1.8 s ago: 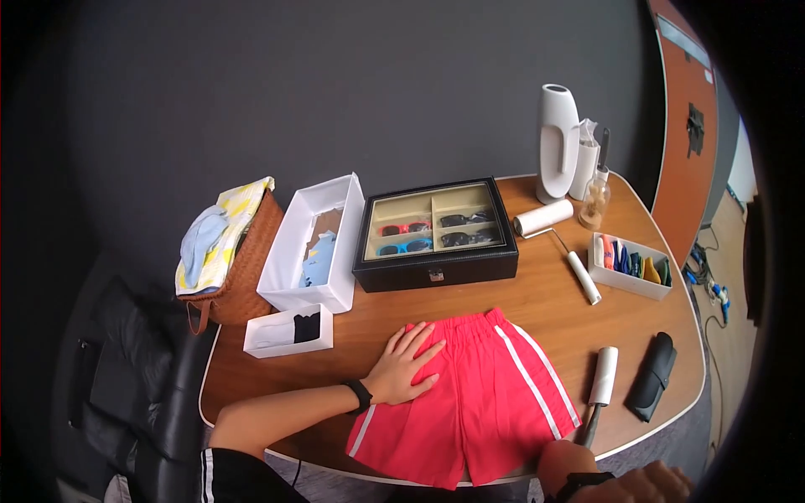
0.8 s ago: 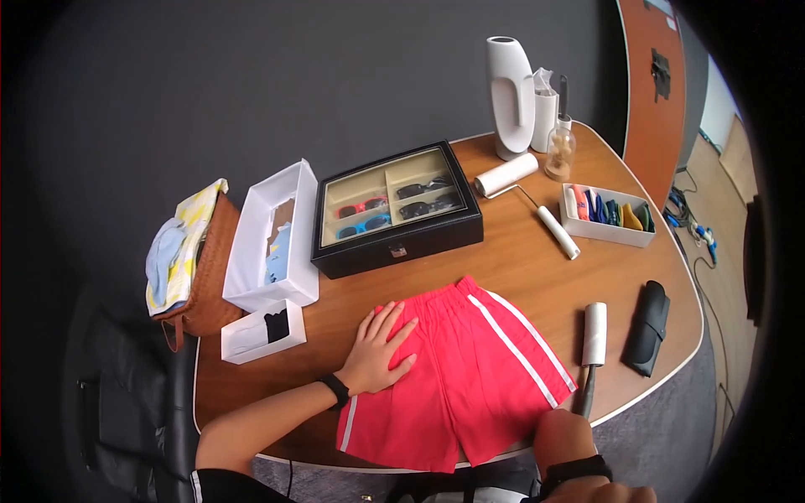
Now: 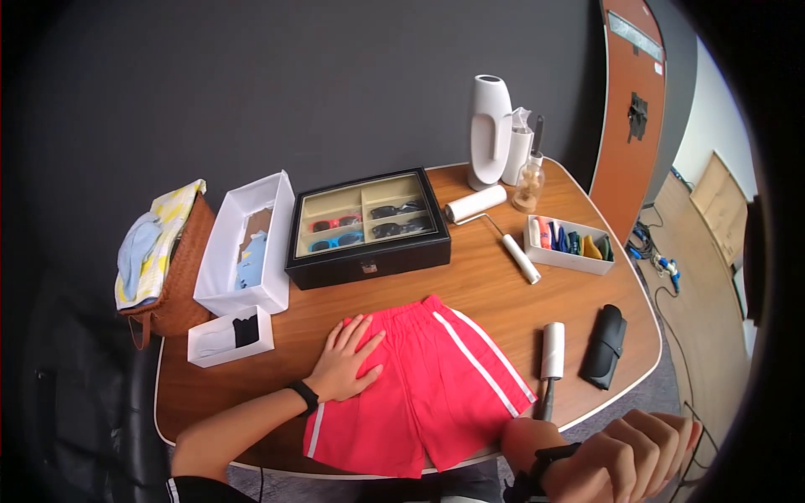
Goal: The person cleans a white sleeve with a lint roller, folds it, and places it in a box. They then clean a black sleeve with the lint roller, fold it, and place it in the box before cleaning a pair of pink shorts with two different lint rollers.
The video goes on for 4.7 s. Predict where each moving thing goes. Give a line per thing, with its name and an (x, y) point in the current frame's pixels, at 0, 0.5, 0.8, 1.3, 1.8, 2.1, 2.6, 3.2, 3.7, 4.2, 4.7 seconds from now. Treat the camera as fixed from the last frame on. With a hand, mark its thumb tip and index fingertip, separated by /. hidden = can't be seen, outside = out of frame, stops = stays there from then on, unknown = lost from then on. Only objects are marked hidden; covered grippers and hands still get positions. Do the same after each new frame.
large lint roller with white handle: (487, 219) (487, 219) (487, 219) (486, 216) (492, 231) (508, 273) (452, 400) (418, 363) (422, 358) (473, 434) (416, 361)
left hand: (381, 370)/(383, 333) (381, 371)/(381, 332) (380, 370)/(379, 331) (381, 369)/(379, 331) (382, 368)/(380, 330) (380, 368)/(380, 328) (379, 406)/(372, 331) (362, 399)/(356, 324) stops
right hand: (676, 466)/(657, 485) (696, 434)/outside (482, 232)/(487, 244) (509, 269)/(521, 258) (526, 267)/(534, 268) (573, 351)/(578, 345) (522, 479)/(531, 461) (477, 439)/(471, 402) (481, 435)/(471, 394) (542, 502)/(539, 464) (479, 420)/(472, 386)

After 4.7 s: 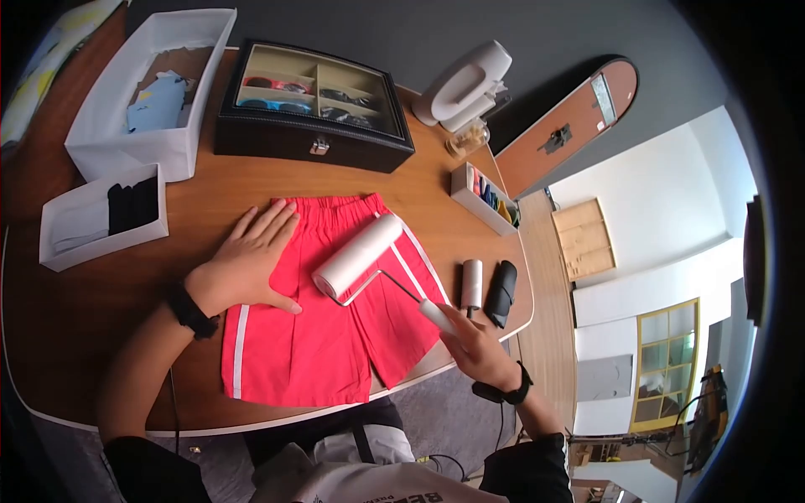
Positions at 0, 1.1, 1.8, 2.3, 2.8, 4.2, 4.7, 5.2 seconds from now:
large lint roller with white handle: (374, 269) (410, 310) (367, 265) (367, 265) (367, 265) (386, 278) (385, 273) (443, 349)
small lint roller with gray handle: (472, 298) (472, 298) (472, 298) (473, 283) (469, 268) stops
right hand: (443, 338)/(441, 304) (469, 368)/(471, 343) (464, 335)/(484, 308) (471, 319)/(479, 298) (453, 331)/(462, 303) (435, 349)/(437, 322) (433, 346)/(434, 319) (479, 401)/(483, 385)

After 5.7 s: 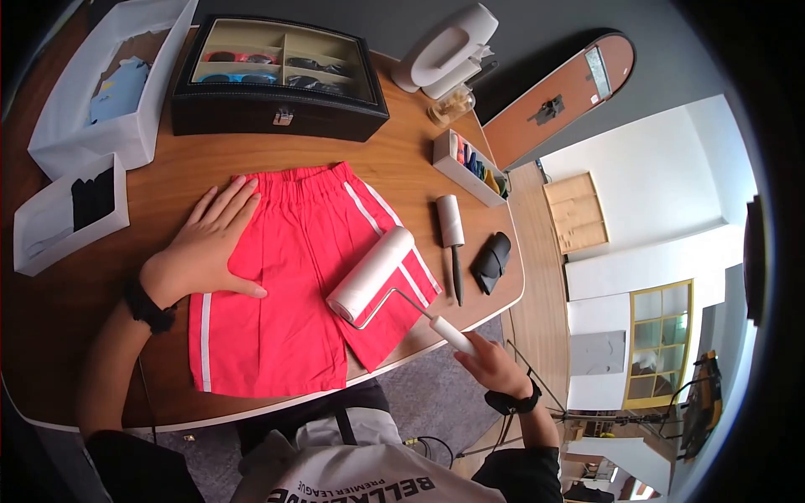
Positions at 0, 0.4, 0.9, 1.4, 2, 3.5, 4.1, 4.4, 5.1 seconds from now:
large lint roller with white handle: (387, 287) (432, 333) (356, 245) (371, 257) (440, 332) (431, 330) (368, 254) (396, 287) (370, 256)
right hand: (455, 359)/(457, 342) (498, 387)/(503, 379) (439, 316)/(443, 310) (449, 323)/(453, 319) (502, 385)/(505, 382) (472, 386)/(477, 377) (450, 353)/(445, 338) (464, 371)/(462, 362) (436, 342)/(432, 335)

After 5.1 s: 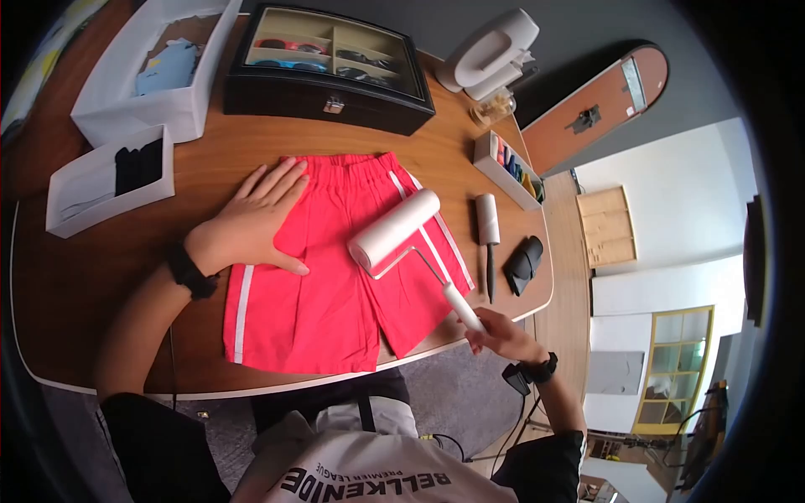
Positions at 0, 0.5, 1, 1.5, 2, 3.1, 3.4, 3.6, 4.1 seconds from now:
large lint roller with white handle: (410, 245) (407, 237) (467, 329) (427, 258) (410, 205) (445, 260) (397, 193) (399, 197) (472, 305)
right hand: (466, 335)/(462, 328) (469, 313)/(462, 330) (498, 377)/(498, 380) (472, 314)/(476, 321) (453, 269)/(453, 275) (492, 320)/(489, 313) (469, 277)/(463, 270) (470, 283)/(465, 279) (506, 367)/(506, 363)

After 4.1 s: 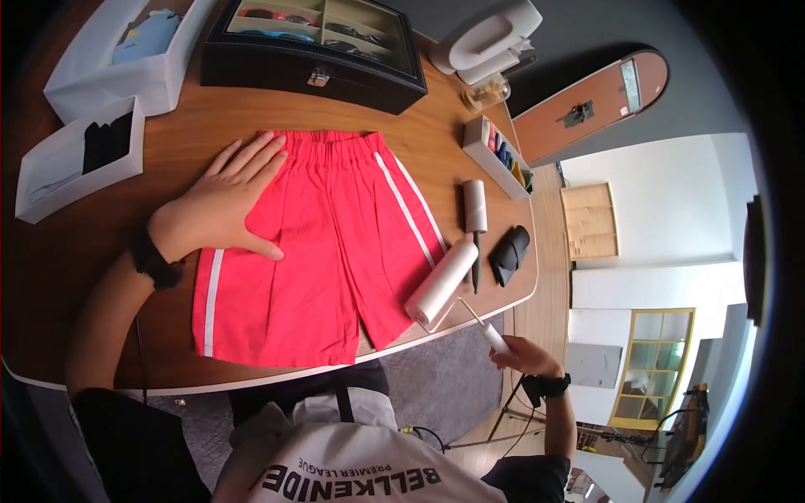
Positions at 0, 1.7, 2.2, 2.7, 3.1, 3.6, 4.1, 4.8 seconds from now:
large lint roller with white handle: (455, 294) (458, 299) (368, 178) (436, 288) (444, 327) (455, 286) (364, 247) (239, 189)
right hand: (490, 360)/(489, 355) (480, 344)/(489, 341) (434, 272)/(442, 263) (472, 366)/(478, 357) (471, 379)/(473, 377) (475, 390)/(475, 339) (379, 382)/(401, 334) (388, 197)/(391, 174)

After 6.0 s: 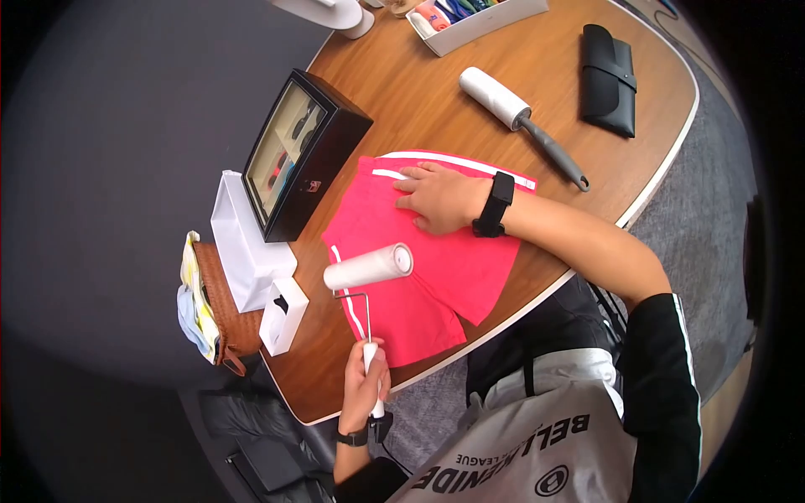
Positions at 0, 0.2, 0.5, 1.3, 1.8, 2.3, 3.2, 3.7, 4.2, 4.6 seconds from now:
large lint roller with white handle: (367, 287) (365, 263) (352, 223) (338, 225) (353, 281) (369, 349) (353, 276) (378, 354) (345, 234) (362, 289)
left hand: (378, 350)/(381, 342) (371, 322)/(376, 316) (363, 276)/(367, 276) (348, 273)/(354, 274) (364, 340)/(369, 334) (376, 405)/(380, 397) (367, 362)/(375, 351) (406, 429)/(404, 430) (358, 333)/(366, 336) (379, 389)/(386, 392)
right hand: (418, 225)/(401, 208) (415, 221)/(400, 203) (414, 211)/(398, 186) (422, 202)/(406, 177) (422, 202)/(406, 175) (424, 202)/(404, 174) (423, 201)/(406, 177) stops

